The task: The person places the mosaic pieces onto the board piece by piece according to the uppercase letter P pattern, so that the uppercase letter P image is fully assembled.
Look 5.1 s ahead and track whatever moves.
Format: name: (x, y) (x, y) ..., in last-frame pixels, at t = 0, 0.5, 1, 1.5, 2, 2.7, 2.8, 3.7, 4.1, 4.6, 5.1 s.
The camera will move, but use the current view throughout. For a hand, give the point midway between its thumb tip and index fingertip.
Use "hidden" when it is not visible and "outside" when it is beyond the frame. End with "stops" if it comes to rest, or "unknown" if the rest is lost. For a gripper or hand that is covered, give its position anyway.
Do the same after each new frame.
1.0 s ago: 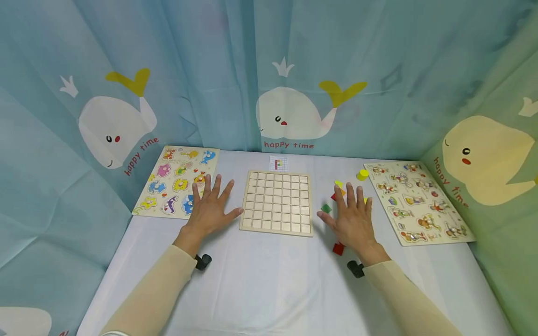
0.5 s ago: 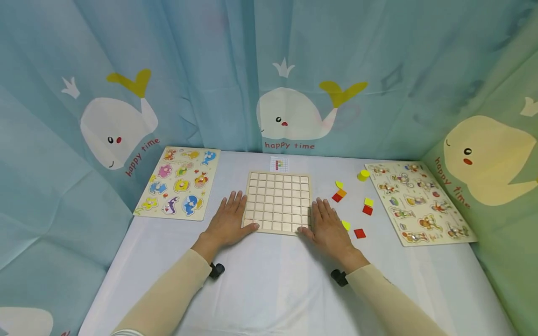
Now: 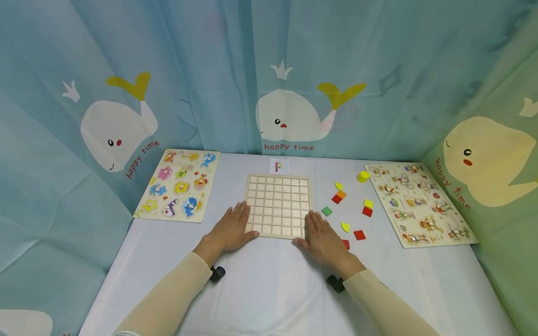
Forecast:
wooden grid board: (278, 206) (278, 216) (279, 222) stops
left hand: (264, 219) (262, 230) (262, 238) (258, 232) (258, 229) unknown
right hand: (312, 228) (314, 240) unknown

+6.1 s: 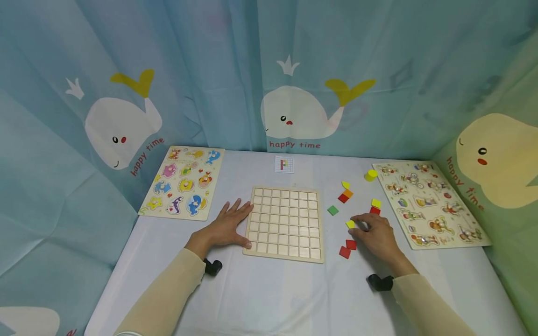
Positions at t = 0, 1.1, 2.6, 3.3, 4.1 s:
yellow quarter-circle tile: (351, 224) (350, 225) (356, 219) (353, 209) (305, 196)
right hand: (362, 225) (361, 227) (365, 221) (365, 209) (316, 198)

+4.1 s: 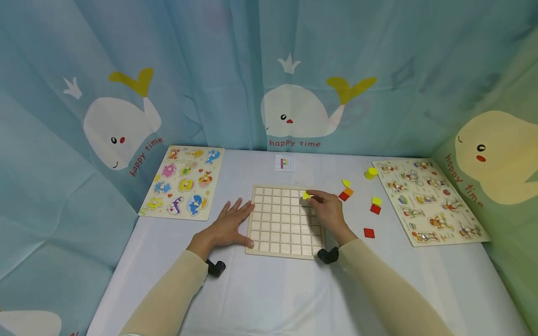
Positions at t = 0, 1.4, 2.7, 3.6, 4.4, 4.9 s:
yellow quarter-circle tile: (306, 195) (295, 201) stops
right hand: (317, 196) (306, 202) (308, 198) (362, 187) (362, 195) (356, 196)

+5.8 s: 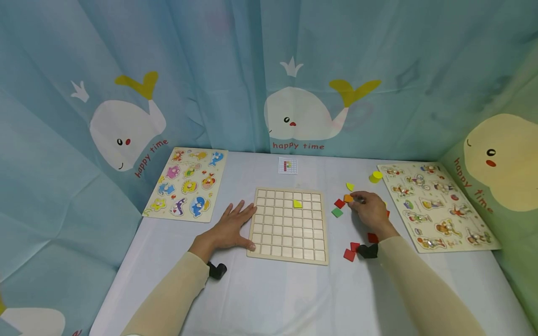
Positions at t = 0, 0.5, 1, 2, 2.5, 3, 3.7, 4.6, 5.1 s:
orange square tile: (348, 198) (349, 196) (334, 193) (299, 196) (293, 200) (290, 202) stops
right hand: (362, 199) (364, 196) (349, 194) (312, 197) (306, 200) (302, 201) (301, 204) (301, 202) (306, 199)

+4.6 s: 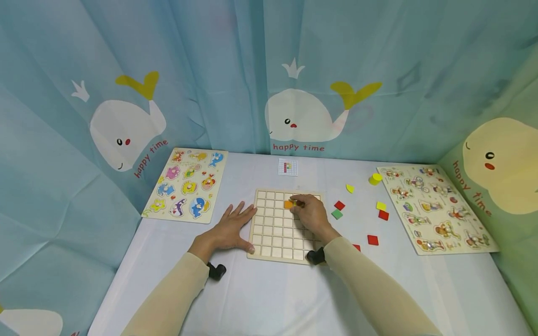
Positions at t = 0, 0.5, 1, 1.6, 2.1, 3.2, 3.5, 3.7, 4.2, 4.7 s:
red square tile: (340, 205) (340, 205) (340, 205) (340, 205) (340, 205) (355, 214) (355, 213) (354, 214) (358, 211) (345, 204)
right hand: (301, 204) (306, 201) (333, 202) (374, 207) (353, 205) (368, 214) (367, 215) (368, 215) (369, 212) (359, 204)

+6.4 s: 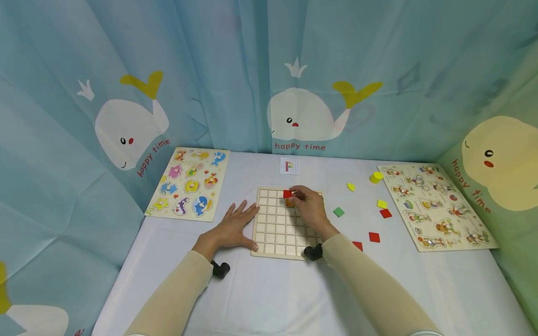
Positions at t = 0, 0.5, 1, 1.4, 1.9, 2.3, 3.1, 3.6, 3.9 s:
right hand: (300, 194) (295, 198) (294, 200) (294, 201) (293, 202) (293, 202) (297, 196) (303, 195) (315, 197)

